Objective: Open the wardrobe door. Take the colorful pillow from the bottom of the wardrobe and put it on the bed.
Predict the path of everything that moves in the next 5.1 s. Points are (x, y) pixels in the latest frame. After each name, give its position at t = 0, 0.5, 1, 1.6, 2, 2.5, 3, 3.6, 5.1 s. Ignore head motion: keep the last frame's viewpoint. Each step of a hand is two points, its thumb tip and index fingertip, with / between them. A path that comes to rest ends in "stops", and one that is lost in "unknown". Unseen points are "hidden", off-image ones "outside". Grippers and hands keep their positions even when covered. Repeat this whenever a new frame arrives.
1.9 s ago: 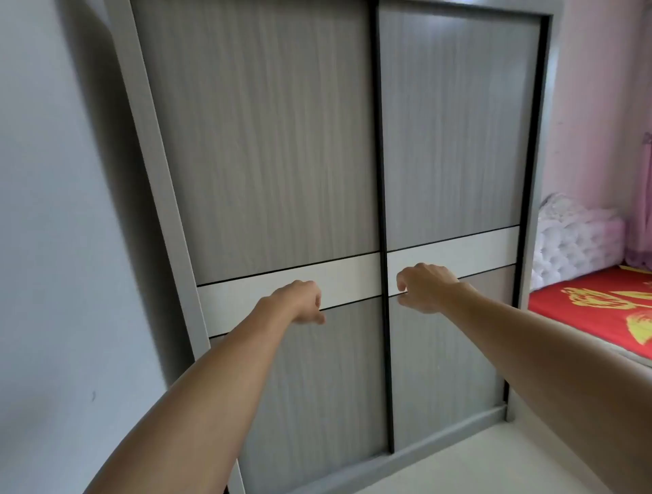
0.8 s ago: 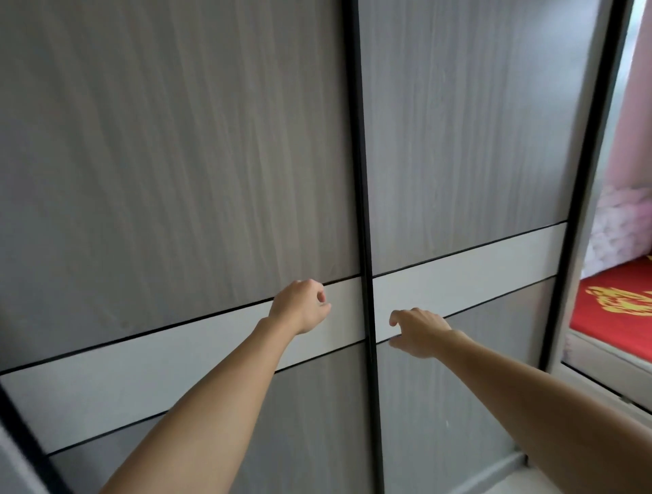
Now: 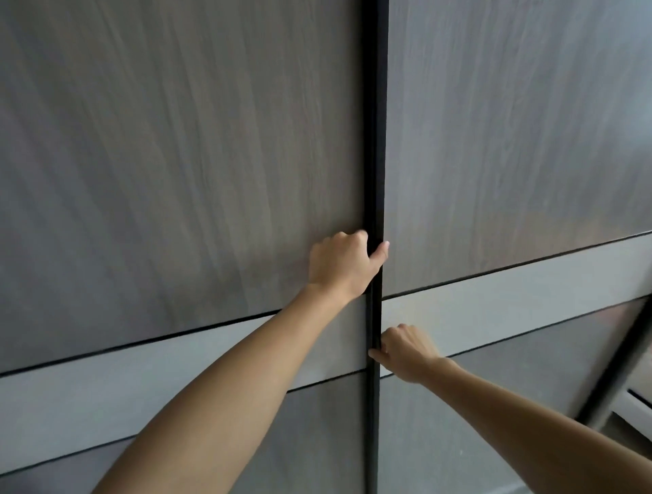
gray wood-grain sliding wardrobe door: (525, 219) (447, 230) (352, 237) (255, 256) (235, 259) (222, 260) stops
colorful patterned pillow: hidden hidden hidden hidden hidden (429, 435) (429, 435) (429, 435) (406, 402)
left hand: (386, 239)/(356, 256) (307, 256)/(281, 281) (134, 289)/(94, 324) outside outside (61, 390)/(49, 393) (467, 436)/(449, 427) (524, 441)/(509, 435) (445, 474)/(435, 445)
right hand: (373, 346)/(392, 355) (312, 364)/(326, 365) (182, 402)/(202, 402) (41, 437)/(64, 428) (37, 436)/(54, 427) (204, 432)/(216, 408) (585, 493)/(583, 475) (615, 446)/(613, 435) (492, 459)/(489, 452)

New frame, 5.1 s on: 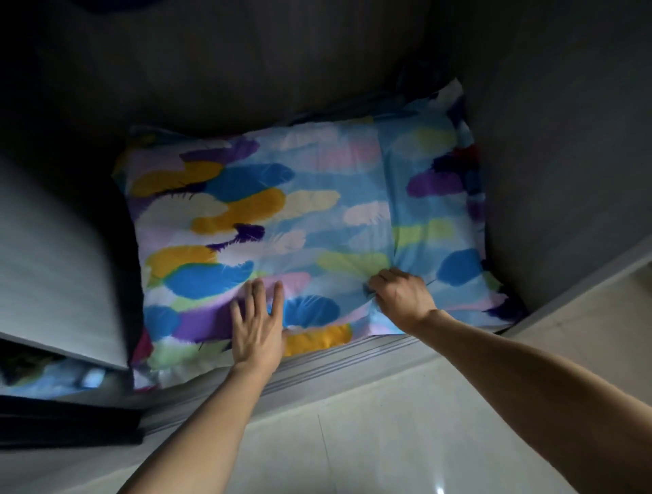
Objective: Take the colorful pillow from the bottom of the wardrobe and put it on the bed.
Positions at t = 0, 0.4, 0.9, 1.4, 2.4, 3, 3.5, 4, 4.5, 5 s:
colorful patterned pillow: (311, 234) (327, 223) (306, 218) (319, 247) (454, 273) (638, 238) outside outside outside outside
left hand: (286, 336)/(273, 288) (303, 327)/(273, 262) (254, 250)/(253, 199) (237, 262)/(236, 216) unknown
right hand: (387, 311)/(380, 300) (385, 229)/(373, 219) (360, 278)/(346, 204) (402, 236)/(379, 183) unknown

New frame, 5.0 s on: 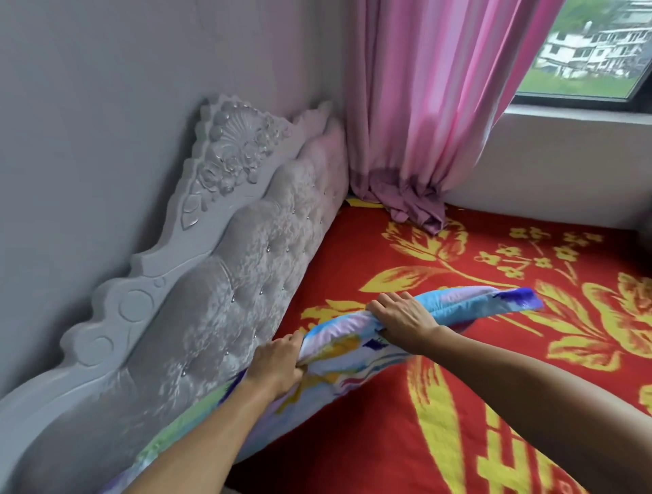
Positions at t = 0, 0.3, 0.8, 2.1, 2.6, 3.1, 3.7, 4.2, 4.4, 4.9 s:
colorful patterned pillow: (331, 365) (319, 331) (313, 292) (376, 283) (369, 247) (372, 244) (372, 243) (371, 249) stops
left hand: (304, 365)/(298, 345) (291, 330)/(285, 313) (291, 284)/(283, 271) (344, 277)/(332, 275) (339, 226)/(333, 228) (344, 250)/(339, 243) (323, 280)/(317, 273) (312, 300)/(308, 298) (280, 332)/(277, 326) (219, 416)/(216, 408)
right hand: (379, 326)/(374, 310) (361, 294)/(358, 280) (349, 244)/(342, 231) (412, 262)/(421, 265) (403, 210)/(414, 214) (359, 246)/(362, 237) (393, 277)/(405, 269) (368, 297)/(377, 300) (358, 319)/(367, 321) (316, 348)/(324, 340)

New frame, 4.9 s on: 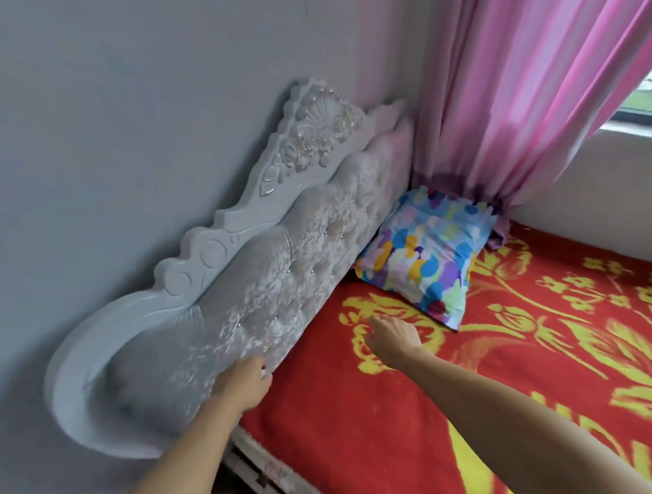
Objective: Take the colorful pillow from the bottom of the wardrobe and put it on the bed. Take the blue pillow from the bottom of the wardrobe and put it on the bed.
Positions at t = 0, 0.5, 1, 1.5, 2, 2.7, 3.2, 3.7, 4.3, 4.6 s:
left hand: (268, 371)/(265, 364) outside outside unknown
right hand: (365, 329)/(372, 324) outside outside unknown

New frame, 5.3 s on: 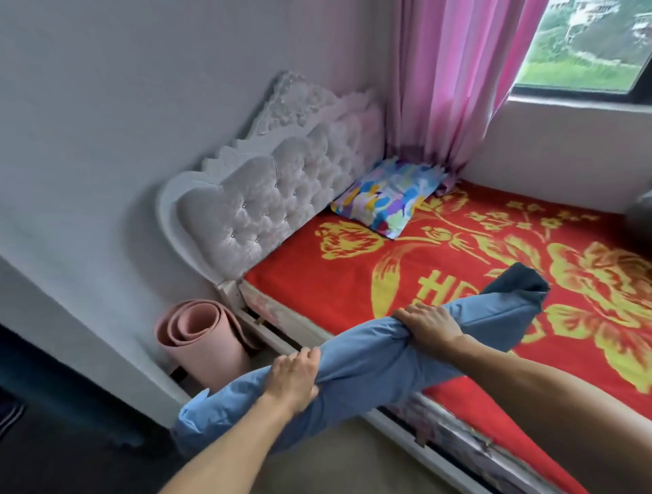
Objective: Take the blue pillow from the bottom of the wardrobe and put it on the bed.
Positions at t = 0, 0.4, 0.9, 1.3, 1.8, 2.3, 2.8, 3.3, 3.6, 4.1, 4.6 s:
blue pillow with butterfly embroidery: (362, 367) (355, 294) (326, 228) (309, 209) (302, 217) (331, 255) (332, 258) (325, 260) (320, 252) (325, 260) (325, 258)
left hand: (311, 380)/(312, 359) (313, 295)/(314, 279) (291, 225)/(294, 214) (278, 208)/(277, 199) (309, 226)/(299, 215) (319, 246)/(313, 242) (305, 229)/(304, 231) (309, 234)/(304, 234) (308, 237)/(299, 240) (301, 251)/(291, 248) (286, 277)/(279, 272)
right hand: (408, 331)/(395, 316) (390, 262)/(384, 253) (352, 207)/(351, 202) (327, 181)/(323, 177) (335, 190)/(329, 188) (370, 238)/(369, 235) (367, 227)/(383, 239) (361, 232)/(379, 237) (322, 214)/(324, 203) (347, 207)/(356, 204) (329, 252)/(336, 247)

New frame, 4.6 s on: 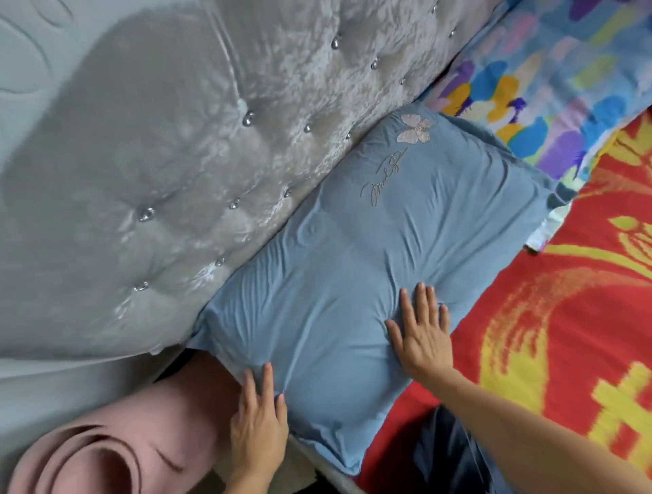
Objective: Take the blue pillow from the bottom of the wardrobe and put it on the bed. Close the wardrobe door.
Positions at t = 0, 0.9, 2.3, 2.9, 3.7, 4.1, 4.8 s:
left hand: (284, 398)/(268, 369) outside unknown
right hand: (390, 322)/(406, 293) outside unknown

